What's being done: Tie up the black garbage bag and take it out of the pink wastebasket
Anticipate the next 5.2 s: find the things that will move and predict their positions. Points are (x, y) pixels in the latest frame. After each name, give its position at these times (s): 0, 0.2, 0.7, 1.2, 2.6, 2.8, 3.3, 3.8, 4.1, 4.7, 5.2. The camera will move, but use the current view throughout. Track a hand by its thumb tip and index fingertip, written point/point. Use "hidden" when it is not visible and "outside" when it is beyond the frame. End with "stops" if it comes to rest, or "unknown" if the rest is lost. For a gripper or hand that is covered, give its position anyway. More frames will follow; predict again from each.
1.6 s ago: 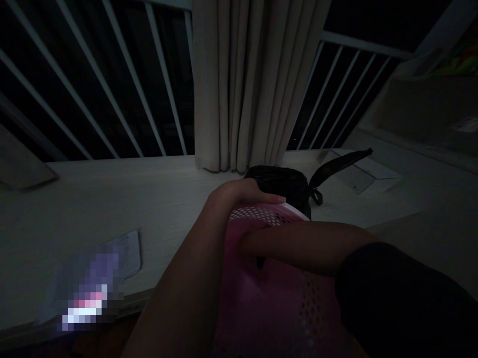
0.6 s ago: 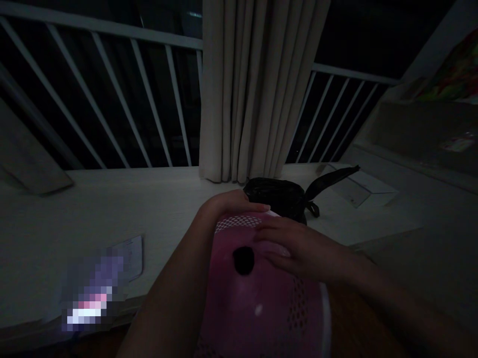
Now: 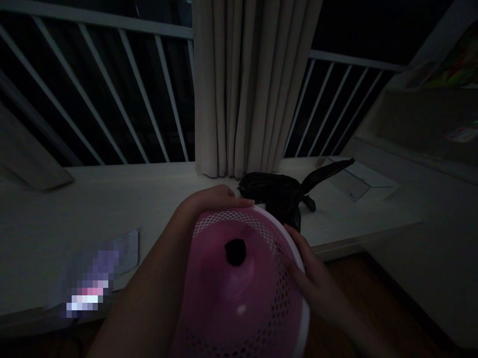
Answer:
pink plastic wastebasket: (243, 283) (239, 286) (221, 307) (239, 299) (242, 301) (244, 299) (241, 293) (241, 290) (242, 289) (241, 283) (243, 281)
left hand: (253, 204)/(234, 211) (245, 204)/(228, 212) (225, 216)/(205, 223) (237, 222)/(216, 229) (255, 213)/(234, 218) (259, 212)/(236, 217) (253, 208)/(234, 214) (257, 205)/(237, 212) (258, 205)/(237, 213) (253, 201)/(234, 209) (254, 202)/(237, 211)
right hand: (286, 261)/(286, 227) (283, 262)/(281, 227) (271, 286)/(268, 240) (289, 285)/(283, 238) (295, 273)/(287, 235) (296, 274)/(288, 234) (284, 254)/(277, 224) (286, 253)/(279, 223) (287, 252)/(280, 221) (282, 241)/(275, 212) (282, 239)/(277, 212)

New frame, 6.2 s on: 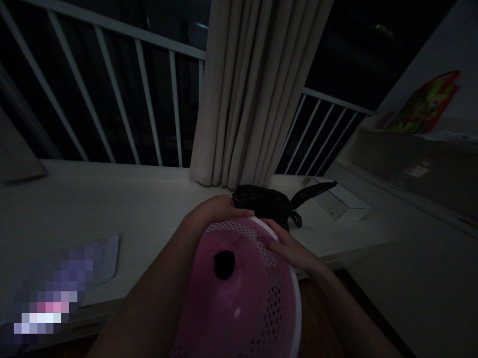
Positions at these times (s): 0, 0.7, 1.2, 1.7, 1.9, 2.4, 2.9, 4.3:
right hand: (265, 242)/(256, 222) (269, 235)/(259, 225) (273, 231)/(264, 228) (279, 235)/(272, 231) (281, 235)/(271, 232) (272, 220)/(263, 224) (260, 212)/(249, 221) (255, 212)/(244, 220)

